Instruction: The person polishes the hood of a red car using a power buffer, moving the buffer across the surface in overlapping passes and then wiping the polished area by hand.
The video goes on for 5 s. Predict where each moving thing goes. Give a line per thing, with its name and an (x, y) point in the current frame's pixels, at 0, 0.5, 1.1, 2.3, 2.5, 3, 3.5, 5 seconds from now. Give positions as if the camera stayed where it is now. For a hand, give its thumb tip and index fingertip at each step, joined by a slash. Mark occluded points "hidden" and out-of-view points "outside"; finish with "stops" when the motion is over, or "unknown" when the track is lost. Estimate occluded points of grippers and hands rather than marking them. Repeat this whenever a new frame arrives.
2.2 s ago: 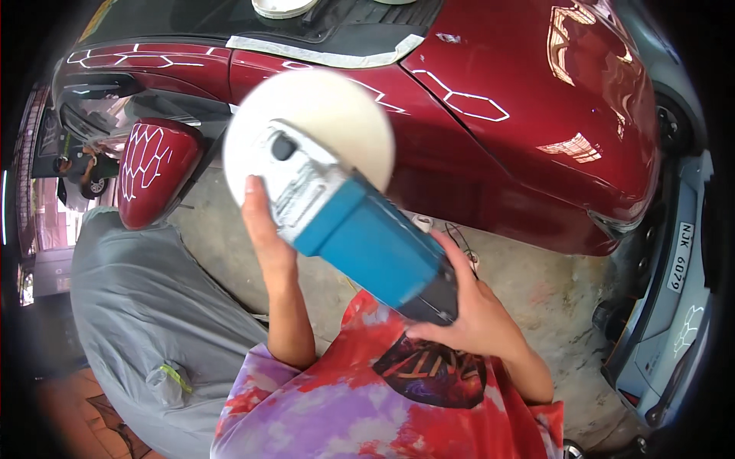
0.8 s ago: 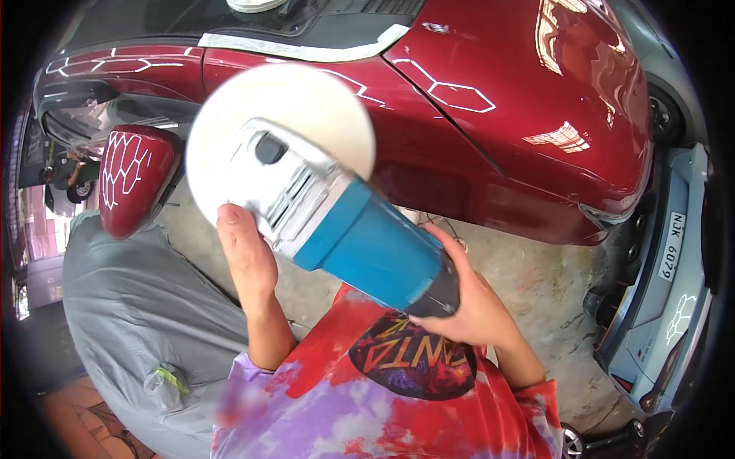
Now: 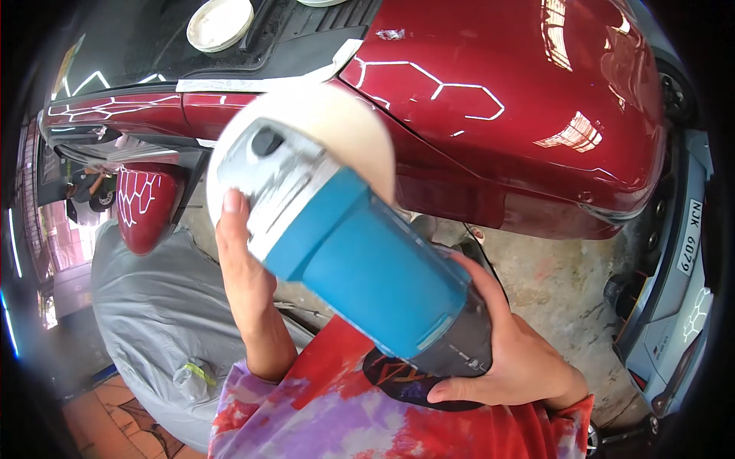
teal power buffer with white pad: (327, 224) (311, 228) (425, 250) (312, 207) (243, 198) (350, 225) (342, 233) (280, 235)
left hand: (224, 193)/(263, 165) (223, 206)/(237, 175) (369, 235)/(379, 225) (238, 194)/(272, 196) (185, 198)/(214, 173) (300, 227)/(310, 201) (294, 244)/(309, 216) (195, 198)/(224, 172)
right hand: (432, 399)/(465, 254) (413, 385)/(439, 250) (466, 411)/(520, 308) (409, 368)/(448, 245) (371, 321)/(372, 189) (460, 349)/(474, 223) (450, 303)/(432, 223) (373, 351)/(390, 251)

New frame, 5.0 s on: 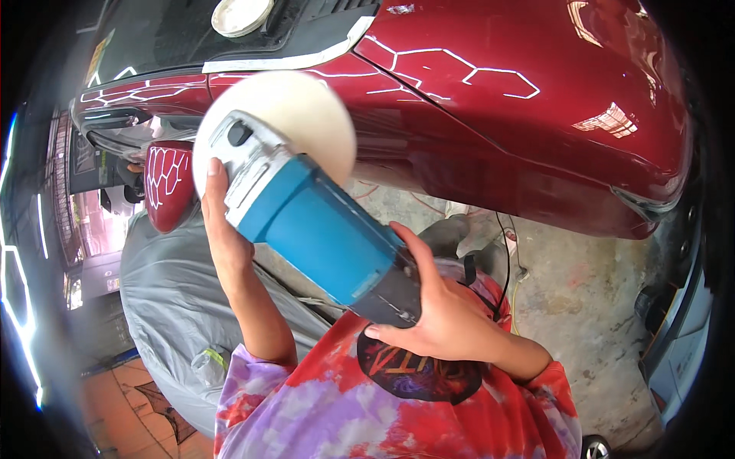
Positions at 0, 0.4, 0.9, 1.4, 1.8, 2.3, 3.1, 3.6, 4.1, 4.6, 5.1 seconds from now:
teal power buffer with white pad: (287, 201) (322, 194) (300, 188) (290, 187) (261, 192) (313, 208) (247, 165) (322, 160) (375, 194) (471, 227) (323, 201)
left hand: (209, 164)/(241, 145) (233, 144)/(275, 122) (209, 148)/(250, 127) (199, 152)/(236, 133) (184, 166)/(224, 142) (234, 187)/(276, 163) (186, 162)/(218, 140) (270, 165)/(292, 142) (326, 212)/(352, 186) (414, 232)/(436, 210) (262, 209)/(289, 178)
right hand: (378, 335)/(404, 226) (395, 367)/(441, 240) (377, 348)/(417, 223) (378, 339)/(404, 215) (364, 327)/(385, 206) (417, 381)/(459, 244) (370, 279)/(367, 156) (474, 280)/(450, 122) (500, 296)/(473, 167) (536, 307)/(550, 249) (423, 275)/(410, 208)

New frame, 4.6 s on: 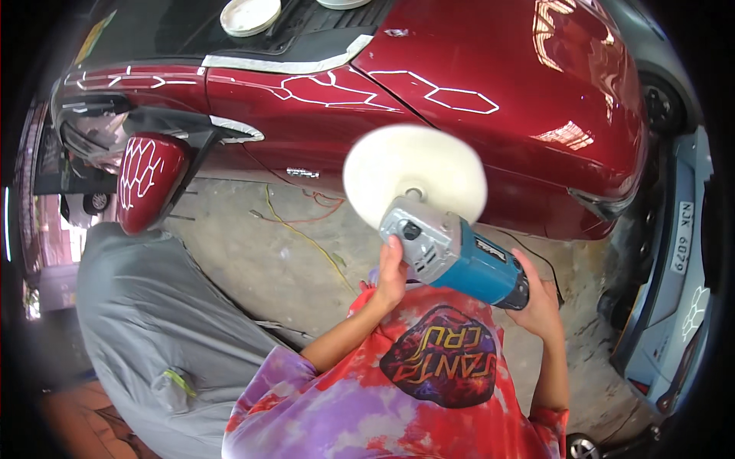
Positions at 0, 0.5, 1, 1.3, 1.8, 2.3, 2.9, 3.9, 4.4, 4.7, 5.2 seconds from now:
teal power buffer with white pad: (442, 232) (303, 204) (322, 213) (370, 241) (400, 242) (297, 225) (327, 231) (295, 225) (287, 222) (278, 224) (332, 236)
left hand: (389, 236)/(407, 218) (240, 210)/(267, 182) (263, 221)/(288, 193) (321, 235)/(339, 217) (359, 226)/(370, 222) (245, 226)/(265, 202) (277, 233)/(300, 211) (253, 235)/(267, 223) (247, 230)/(264, 221) (241, 232)/(256, 223) (291, 243)/(308, 230)
right hand: (507, 303)/(516, 248) (400, 276)/(390, 210) (424, 285)/(407, 214) (454, 308)/(451, 246) (459, 314)/(479, 254) (380, 287)/(373, 227) (413, 281)/(395, 225) (353, 251)/(344, 214) (344, 251)/(341, 213) (337, 245)/(327, 209) (398, 260)/(382, 222)

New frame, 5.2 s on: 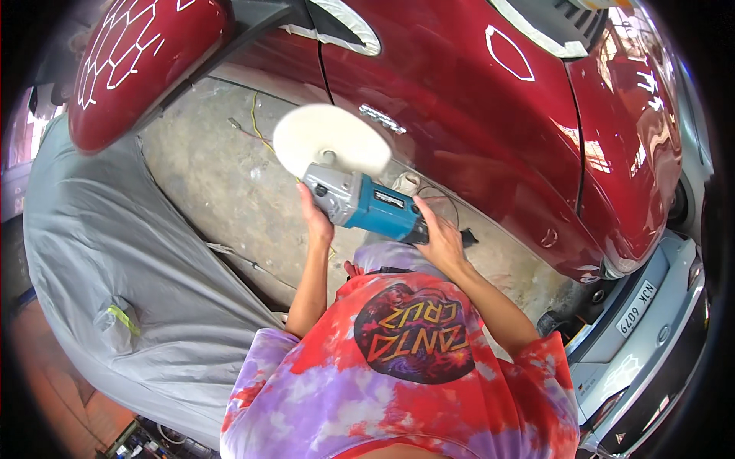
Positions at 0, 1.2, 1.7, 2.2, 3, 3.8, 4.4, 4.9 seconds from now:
teal power buffer with white pad: (350, 189) (441, 245) (468, 243) (468, 236) (518, 284) (431, 225) (484, 256) (373, 196)
left hand: (296, 184)/(317, 171) (376, 218)/(412, 201) (396, 213)/(443, 201) (394, 203)/(440, 187) (516, 274)/(510, 268) (381, 183)/(380, 154) (446, 215)/(444, 216) (295, 171)/(317, 134)
right hand: (416, 238)/(420, 196) (494, 325)/(512, 264) (520, 355)/(552, 282) (525, 347)/(553, 276) (512, 338)/(542, 310) (449, 304)/(483, 259) (488, 333)/(525, 295) (427, 275)/(448, 221)

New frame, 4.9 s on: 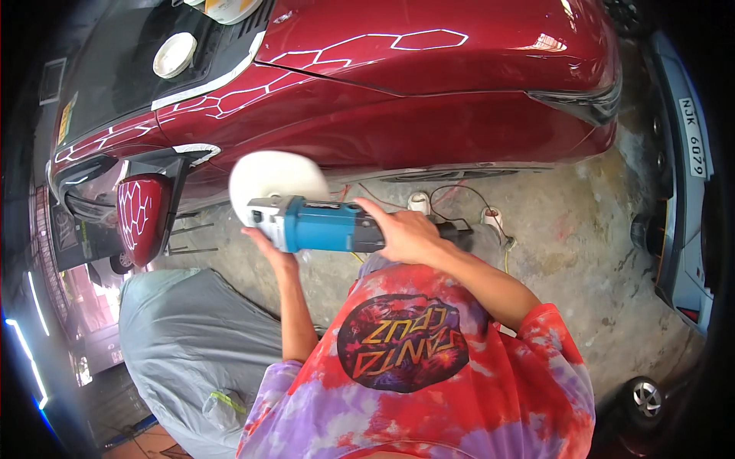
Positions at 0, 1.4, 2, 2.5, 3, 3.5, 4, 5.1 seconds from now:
teal power buffer with white pad: (296, 216) (326, 216) (520, 179) (281, 184) (433, 140) (332, 153) (322, 149) (465, 156)
left hand: (242, 228)/(259, 201) (280, 207)/(293, 198) (553, 175)/(517, 172) (220, 182)/(234, 160) (367, 86)/(380, 92) (284, 134)/(298, 118) (261, 135)/(287, 115) (463, 184)/(433, 134)
right hand: (384, 250)/(364, 198) (391, 259)/(391, 218) (471, 248)/(492, 228) (354, 245)/(366, 188) (445, 287)/(496, 216) (398, 281)/(429, 197) (413, 283)/(434, 195) (487, 284)/(525, 214)

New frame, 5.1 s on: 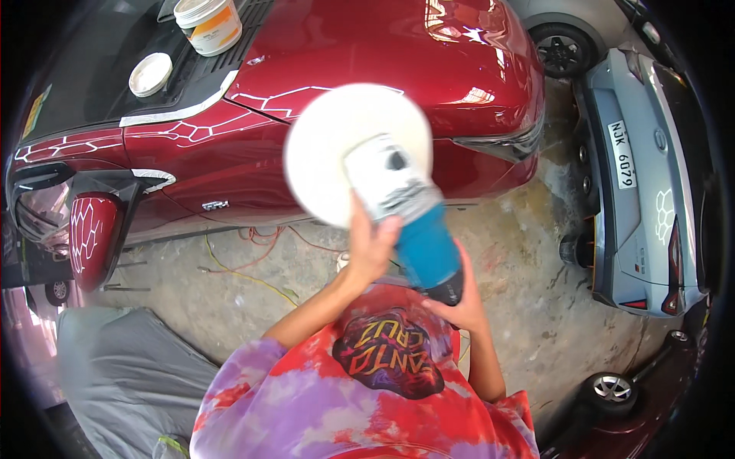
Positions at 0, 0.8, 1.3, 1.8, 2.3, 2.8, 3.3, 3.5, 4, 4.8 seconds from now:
teal power buffer with white pad: (396, 195) (286, 207) (354, 153) (316, 164) (414, 171) (459, 159) (313, 162) (410, 132) (412, 150) (478, 188)
left hand: (396, 217)/(369, 177) (295, 228)/(270, 193) (369, 148)/(327, 118) (286, 144)/(276, 124) (376, 138)/(374, 137) (479, 182)/(419, 137) (310, 177)/(284, 155) (427, 140)/(384, 111) (429, 166)/(378, 128) (494, 220)/(447, 158)
right hand: (422, 304)/(450, 241) (348, 280)/(354, 223) (365, 276)/(385, 206) (351, 287)/(374, 207) (456, 292)/(477, 235) (495, 279)/(507, 234) (380, 307)/(412, 207) (437, 288)/(486, 205) (454, 278)/(481, 225) (497, 288)/(500, 253)

